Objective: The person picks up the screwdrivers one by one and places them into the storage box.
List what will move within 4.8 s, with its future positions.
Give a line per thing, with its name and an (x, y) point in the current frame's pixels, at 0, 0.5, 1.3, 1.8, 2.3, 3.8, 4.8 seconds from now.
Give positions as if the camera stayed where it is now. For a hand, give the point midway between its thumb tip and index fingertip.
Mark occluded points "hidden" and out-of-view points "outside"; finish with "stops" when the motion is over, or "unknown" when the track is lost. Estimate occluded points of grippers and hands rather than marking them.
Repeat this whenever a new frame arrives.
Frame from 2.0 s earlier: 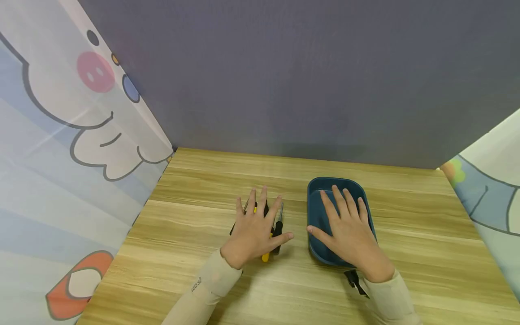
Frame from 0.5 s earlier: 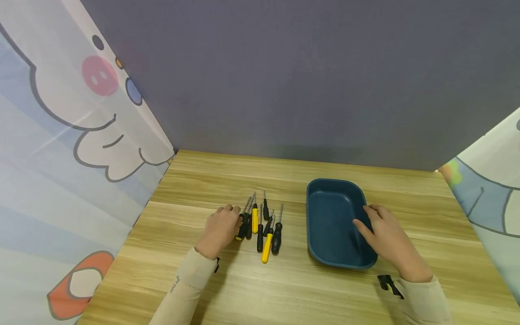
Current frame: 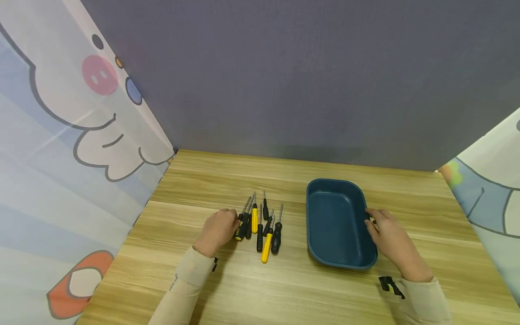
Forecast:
black screwdriver with straight handle: (241, 219) (242, 218) (243, 212) (275, 203) (328, 196) (354, 226) (354, 227)
left hand: (234, 228) (234, 231) (236, 224) (272, 214) (323, 211) (349, 220) (275, 217)

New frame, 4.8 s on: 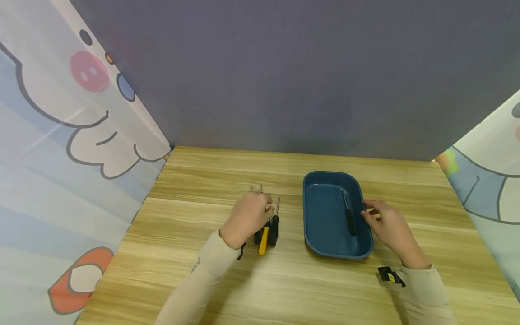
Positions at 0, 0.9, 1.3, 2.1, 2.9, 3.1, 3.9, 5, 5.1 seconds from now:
black screwdriver with yellow markings: hidden (241, 222) (241, 221) (253, 205) (298, 202) (317, 202) (340, 221) stops
left hand: (272, 212) (238, 223) (238, 224) (250, 211) (299, 200) (321, 203) (350, 214) (321, 207) (312, 207)

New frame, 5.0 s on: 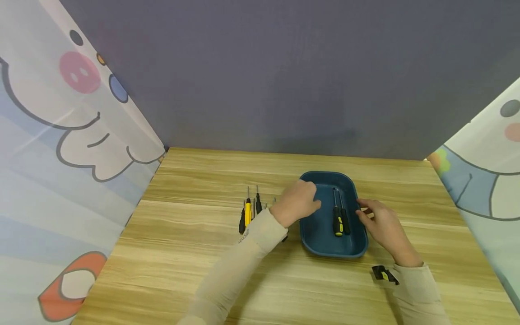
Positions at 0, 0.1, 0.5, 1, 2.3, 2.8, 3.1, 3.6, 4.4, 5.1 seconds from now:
short yellow screwdriver: (248, 210) (248, 210) (248, 214) (247, 219) (247, 207) (272, 195) (302, 193) (335, 206) (343, 225) (340, 222)
left hand: (316, 207) (307, 206) (273, 208) (248, 214) (246, 211) (271, 200) (302, 198) (340, 208) (348, 216) (320, 209)

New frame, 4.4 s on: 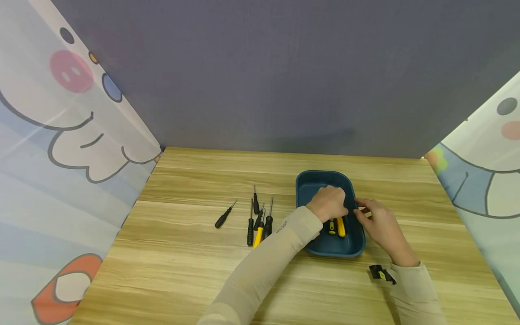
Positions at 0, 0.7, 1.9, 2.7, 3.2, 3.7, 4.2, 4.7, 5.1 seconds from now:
black screwdriver with contoured handle: (269, 223) (269, 223) (269, 223) (271, 227) (271, 222) (284, 208) (318, 204) (335, 223) (337, 227)
left hand: (346, 216) (317, 209) (269, 232) (271, 234) (272, 229) (286, 214) (323, 207) (347, 214) (348, 219)

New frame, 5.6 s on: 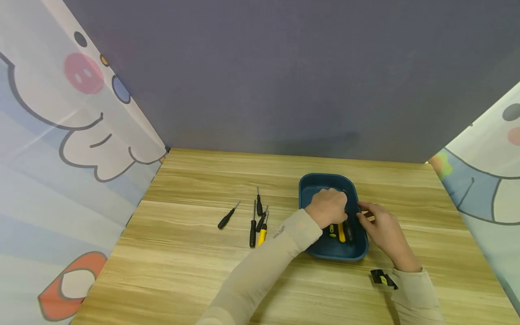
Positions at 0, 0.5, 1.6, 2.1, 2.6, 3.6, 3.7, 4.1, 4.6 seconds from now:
small black screwdriver: (227, 217) (227, 217) (233, 210) (230, 213) (230, 212) (281, 196) (290, 195) (326, 193) hidden
left hand: (346, 219) (309, 214) (231, 224) (223, 225) (225, 225) (279, 208) (288, 206) (324, 207) (342, 213)

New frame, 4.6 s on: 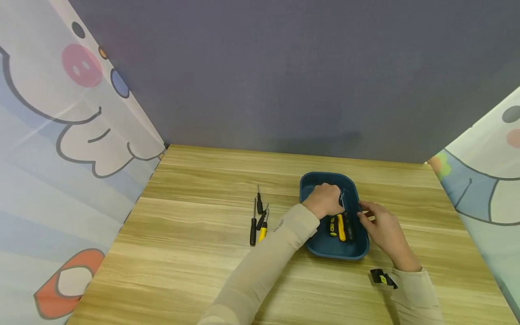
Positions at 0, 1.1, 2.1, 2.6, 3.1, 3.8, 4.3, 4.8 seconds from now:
long yellow screwdriver: (263, 230) (263, 230) (263, 230) (263, 230) (262, 241) (270, 230) (294, 215) (328, 202)
left hand: (343, 212) (324, 209) (264, 225) (260, 239) (262, 241) (270, 233) (296, 217) (333, 206)

